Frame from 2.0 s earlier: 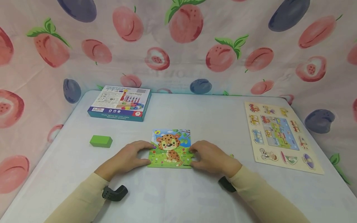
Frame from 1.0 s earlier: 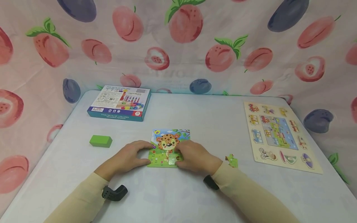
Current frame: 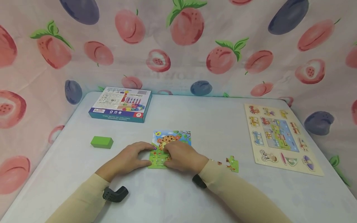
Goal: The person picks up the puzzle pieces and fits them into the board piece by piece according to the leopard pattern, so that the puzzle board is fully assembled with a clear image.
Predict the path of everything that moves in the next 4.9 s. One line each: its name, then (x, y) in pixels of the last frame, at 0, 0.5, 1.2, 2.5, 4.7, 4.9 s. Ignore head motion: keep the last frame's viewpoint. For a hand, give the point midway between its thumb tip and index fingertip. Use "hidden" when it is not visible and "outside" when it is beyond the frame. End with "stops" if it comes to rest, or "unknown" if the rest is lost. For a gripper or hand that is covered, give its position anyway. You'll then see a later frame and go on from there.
right hand: (167, 159) (167, 157) (166, 158) (161, 156) (213, 162) (215, 164)

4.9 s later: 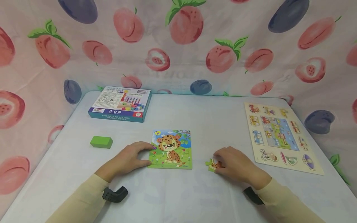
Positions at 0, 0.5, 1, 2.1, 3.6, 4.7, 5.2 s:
leopard body puzzle piece: (215, 165) (215, 165) (216, 165) (199, 160) (172, 157) stops
right hand: (215, 163) (218, 167) (218, 166) (201, 160) (177, 160) stops

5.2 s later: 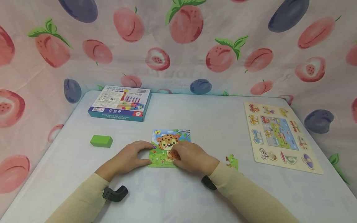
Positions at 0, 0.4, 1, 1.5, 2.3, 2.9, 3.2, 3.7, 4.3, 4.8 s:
green puzzle piece with leopard tail: (231, 162) (231, 162) (231, 162) (231, 162) hidden hidden (231, 160) (231, 161) (222, 158) (214, 156)
right hand: (176, 158) (175, 158) (174, 157) (174, 158) (195, 152) (218, 155) (226, 158) (230, 159) (221, 156) (212, 155)

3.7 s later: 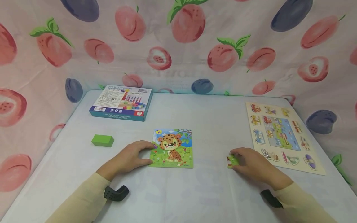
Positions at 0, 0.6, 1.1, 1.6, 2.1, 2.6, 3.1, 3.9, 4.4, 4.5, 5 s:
green puzzle piece with leopard tail: (233, 161) (223, 159) (215, 156) (203, 155) (194, 155) (188, 155) (187, 155) stops
right hand: (231, 159) (222, 157) (213, 155) (202, 154) (193, 154) (187, 155) (185, 156) stops

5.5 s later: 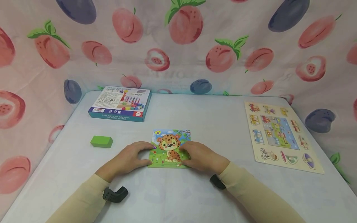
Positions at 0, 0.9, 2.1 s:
right hand: (182, 156) (191, 156) unknown

